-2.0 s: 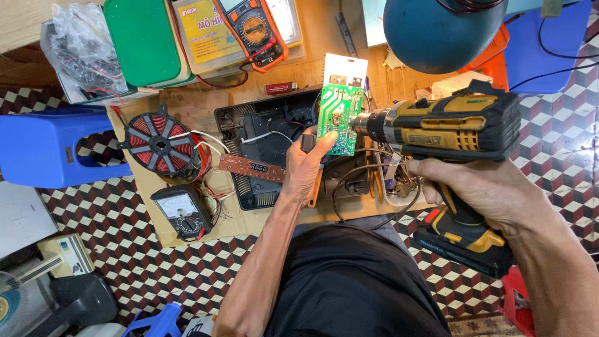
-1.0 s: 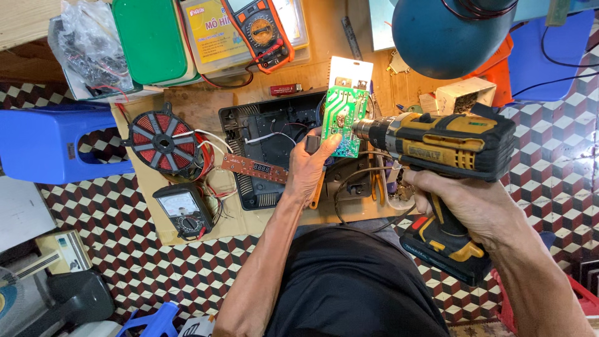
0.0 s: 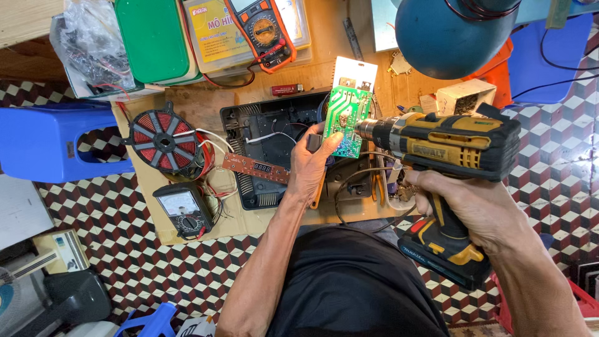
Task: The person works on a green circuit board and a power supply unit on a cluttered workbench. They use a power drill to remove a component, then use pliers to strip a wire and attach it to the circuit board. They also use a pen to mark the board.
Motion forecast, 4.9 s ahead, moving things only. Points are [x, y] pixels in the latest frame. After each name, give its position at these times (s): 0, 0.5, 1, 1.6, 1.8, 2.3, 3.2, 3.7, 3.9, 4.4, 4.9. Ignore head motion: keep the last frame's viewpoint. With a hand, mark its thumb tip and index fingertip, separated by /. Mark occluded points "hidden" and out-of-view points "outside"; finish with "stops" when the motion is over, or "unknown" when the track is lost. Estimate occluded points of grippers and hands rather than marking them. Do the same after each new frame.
green circuit board with heatsink: [349, 109] [350, 108] [350, 113] [363, 114] [370, 123] [384, 124] [401, 128] [399, 136] [397, 136] stops
yellow and black cordless drill: [447, 167] [486, 190] [549, 260] [444, 183] [433, 175] [412, 189] stops
left hand: [339, 139]/[337, 128] [337, 138]/[334, 123] [334, 138]/[333, 121] [343, 138]/[344, 120] [350, 143]/[351, 125] [362, 149]/[361, 133] [373, 167]/[389, 151] [348, 169]/[344, 158] [352, 170]/[344, 158] [366, 161]/[362, 142] [364, 160]/[360, 143]
right hand: [413, 177]/[408, 174] [450, 198]/[437, 189] [513, 246]/[514, 230] [418, 197]/[467, 173] [411, 190]/[458, 168] [434, 137]/[427, 128] [438, 123]/[422, 100] [439, 125]/[424, 104] [437, 127]/[421, 107] [438, 131]/[421, 112] [427, 134]/[413, 116]

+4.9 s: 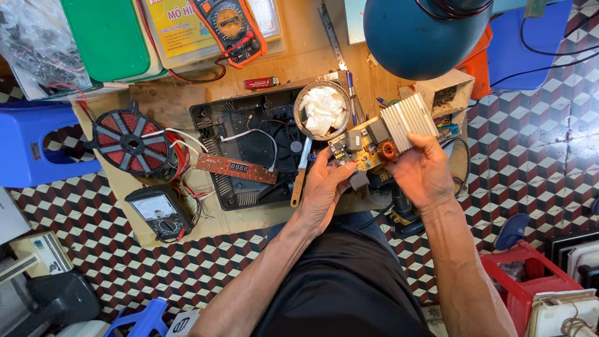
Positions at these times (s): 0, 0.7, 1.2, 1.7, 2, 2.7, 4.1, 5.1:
green circuit board with heatsink: [381, 140] [381, 139] [381, 138] [384, 133] [383, 134] [382, 134] [348, 121] [319, 110]
left hand: [350, 164]/[346, 143] [351, 165]/[345, 144] [352, 163]/[347, 143] [348, 163]/[342, 135] [348, 163]/[342, 136] [346, 163]/[339, 136] [321, 133]/[320, 117] [312, 130]/[314, 114]
right hand: [414, 136]/[400, 115] [413, 134]/[399, 112] [414, 132]/[401, 114] [415, 132]/[403, 112] [415, 132]/[401, 113] [413, 132]/[402, 119] [360, 96]/[345, 88] [376, 139]/[376, 124]

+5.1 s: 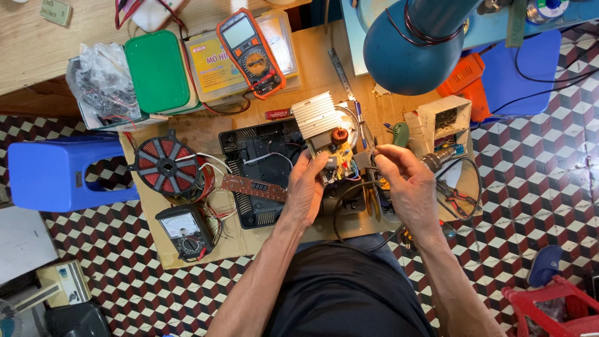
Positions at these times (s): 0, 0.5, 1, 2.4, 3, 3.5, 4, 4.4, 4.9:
green circuit board with heatsink: [329, 139] [333, 135] [331, 133] [340, 137] [342, 137] [340, 136] [337, 136] stops
left hand: [324, 155]/[326, 143] [341, 156]/[335, 141] [335, 153]/[337, 138] [336, 161]/[339, 139] [337, 162]/[339, 140] [335, 159]/[339, 139] [336, 156]/[340, 145] stops
right hand: [380, 161]/[380, 149] [365, 156]/[367, 139] [368, 152]/[372, 135] [371, 166]/[376, 145] [370, 167]/[376, 146] [368, 166]/[373, 146] [364, 165]/[368, 146] [367, 167]/[361, 144] [348, 166]/[345, 158]

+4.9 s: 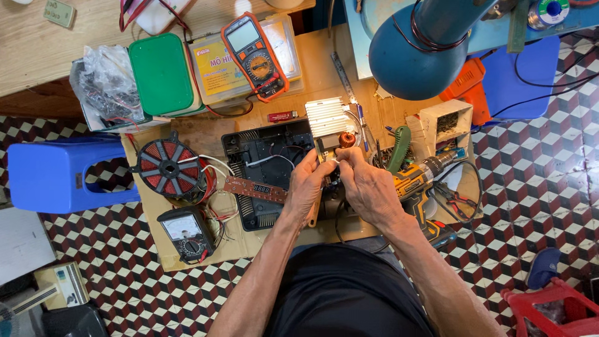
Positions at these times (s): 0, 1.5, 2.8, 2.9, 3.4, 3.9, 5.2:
green circuit board with heatsink: [332, 139] [347, 121] [345, 133] stops
black power cord with terminal end: [340, 208] [430, 188] hidden hidden hidden hidden [499, 166]
small round tin of flux: [476, 20] [476, 20] [489, 23] [489, 22] [442, 81] [450, 49] [499, 5]
left hand: [333, 161]/[339, 151] [337, 146]/[323, 123] [501, 39]/[481, 7] [501, 37]/[482, 6] [452, 94]/[425, 90] [443, 61]/[433, 48] [442, 163]/[439, 165]
right hand: [346, 170]/[343, 161] [412, 193]/[404, 192] [547, 11]/outside [545, 18]/outside [522, 38]/[522, 27] [495, 24]/[502, 22] [462, 169]/[454, 166]

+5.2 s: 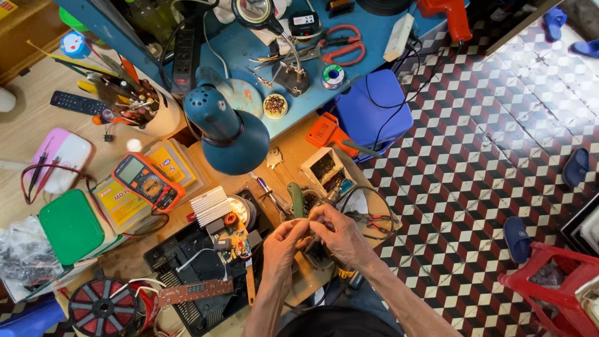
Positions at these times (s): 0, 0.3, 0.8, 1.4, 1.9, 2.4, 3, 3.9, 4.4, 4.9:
black power cord with terminal end: [306, 221] [300, 230] [297, 218] [290, 227] [269, 243] [263, 241] [266, 204] [267, 194] stops
flat grey-green strip: [360, 148] [350, 146] [350, 136] [305, 115] [288, 112] [299, 117] stops
green utility knife: [297, 200] [297, 200] [297, 200] [297, 200] [297, 200] [304, 223] [307, 221] hidden hidden hidden
left hand: [303, 223]/[307, 223] [294, 231]/[300, 233] [289, 218]/[299, 214] [284, 231]/[289, 226] [261, 252]/[266, 243] [253, 254]/[260, 242] [254, 210]/[263, 207] [259, 200]/[263, 196] stops
right hand: [316, 222]/[315, 220] [359, 165]/[363, 152] [352, 143]/[353, 138] [307, 125]/[311, 113] [297, 139]/[295, 127] [306, 204]/[302, 203] [312, 226]/[307, 216] [277, 200]/[277, 197] [272, 199]/[274, 198] [268, 198]/[273, 198]

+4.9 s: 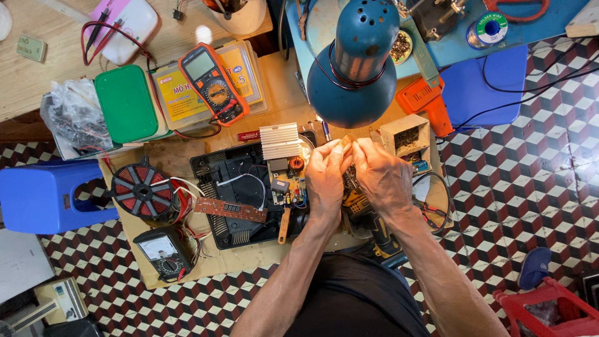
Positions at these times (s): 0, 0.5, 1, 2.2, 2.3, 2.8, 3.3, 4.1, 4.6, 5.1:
black power cord with terminal end: [345, 141] [342, 142] [339, 142] [342, 142] [341, 141] [341, 146] [341, 158] [357, 142] [352, 141] [349, 140]
green utility knife: hidden hidden hidden hidden hidden [382, 192] [381, 193] [400, 190] hidden hidden
left hand: [335, 147]/[337, 142] [332, 147]/[334, 142] [331, 147]/[334, 142] [333, 149]/[335, 143] [333, 149]/[336, 143] [332, 151]/[337, 145] [331, 162]/[337, 155] [343, 150]/[348, 143] [342, 146]/[343, 141] [341, 147]/[342, 142]
right hand: [351, 152]/[355, 154] [350, 155]/[354, 158] [348, 156]/[351, 159] [351, 155]/[355, 158] [352, 154]/[356, 158] [378, 149]/[367, 147] [387, 171]/[373, 173] [393, 175]/[387, 164] [367, 152]/[367, 148] [357, 154]/[357, 155]

